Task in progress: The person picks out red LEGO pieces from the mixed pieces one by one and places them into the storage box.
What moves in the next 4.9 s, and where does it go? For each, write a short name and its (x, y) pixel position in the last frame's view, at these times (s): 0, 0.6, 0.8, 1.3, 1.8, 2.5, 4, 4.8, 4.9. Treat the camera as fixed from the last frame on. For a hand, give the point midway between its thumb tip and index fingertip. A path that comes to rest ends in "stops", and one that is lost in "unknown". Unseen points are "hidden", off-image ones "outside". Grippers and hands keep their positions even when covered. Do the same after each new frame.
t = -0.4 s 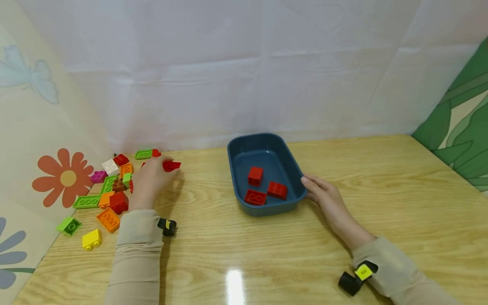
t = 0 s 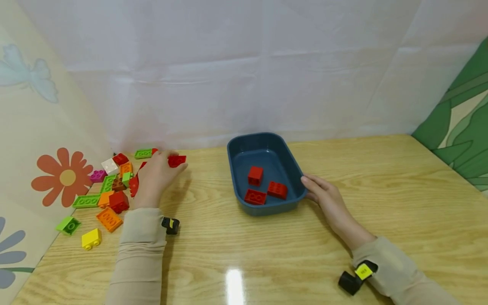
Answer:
small red LEGO brick: (177, 161) (186, 153) (191, 151) (205, 150) (230, 155) (246, 168) (246, 180) stops
left hand: (191, 159) (201, 152) (205, 150) (220, 151) (243, 156) (261, 171) (261, 174) (238, 160) (234, 161)

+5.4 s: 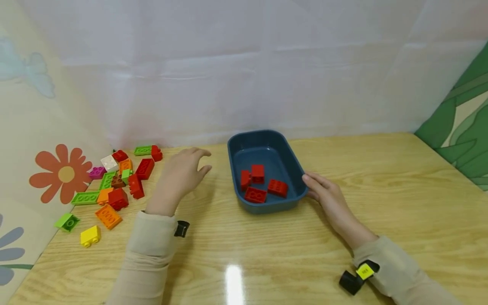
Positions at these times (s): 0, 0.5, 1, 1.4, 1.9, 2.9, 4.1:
large square red LEGO block: (117, 199) (117, 199) (117, 199) (117, 199) (114, 209) hidden (156, 151)
left hand: (221, 162) (188, 164) (156, 177) (138, 187) (134, 201) (137, 194) (175, 149)

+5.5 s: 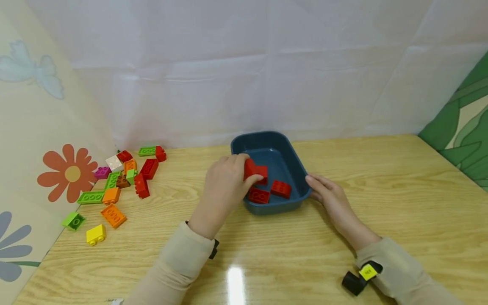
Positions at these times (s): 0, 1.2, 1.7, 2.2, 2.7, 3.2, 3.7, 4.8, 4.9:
large square red LEGO block: (251, 169) (272, 178) (272, 180) (272, 184) (267, 186) stops
left hand: (265, 169) (284, 179) (284, 182) (287, 181) (280, 169) (265, 159) (238, 150) (161, 159) (160, 165)

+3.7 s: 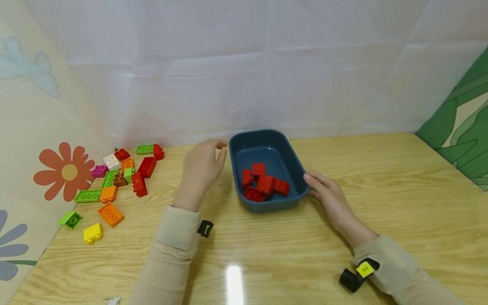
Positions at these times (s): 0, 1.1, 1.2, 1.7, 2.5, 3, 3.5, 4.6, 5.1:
long red LEGO brick: (139, 184) hidden hidden hidden hidden (165, 163) (178, 151) (229, 142) (239, 139)
left hand: (236, 148) (159, 158) (158, 163) (150, 179) (161, 181) (177, 167) (192, 148) (244, 142) (254, 140)

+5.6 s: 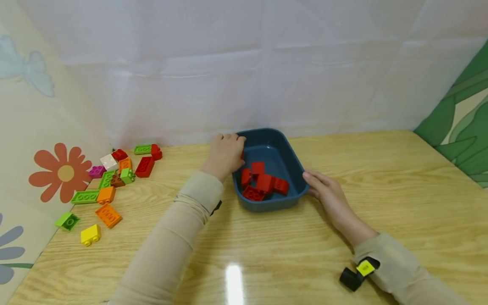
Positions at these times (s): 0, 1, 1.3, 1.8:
left hand: (255, 151) (260, 161) (257, 153) unknown

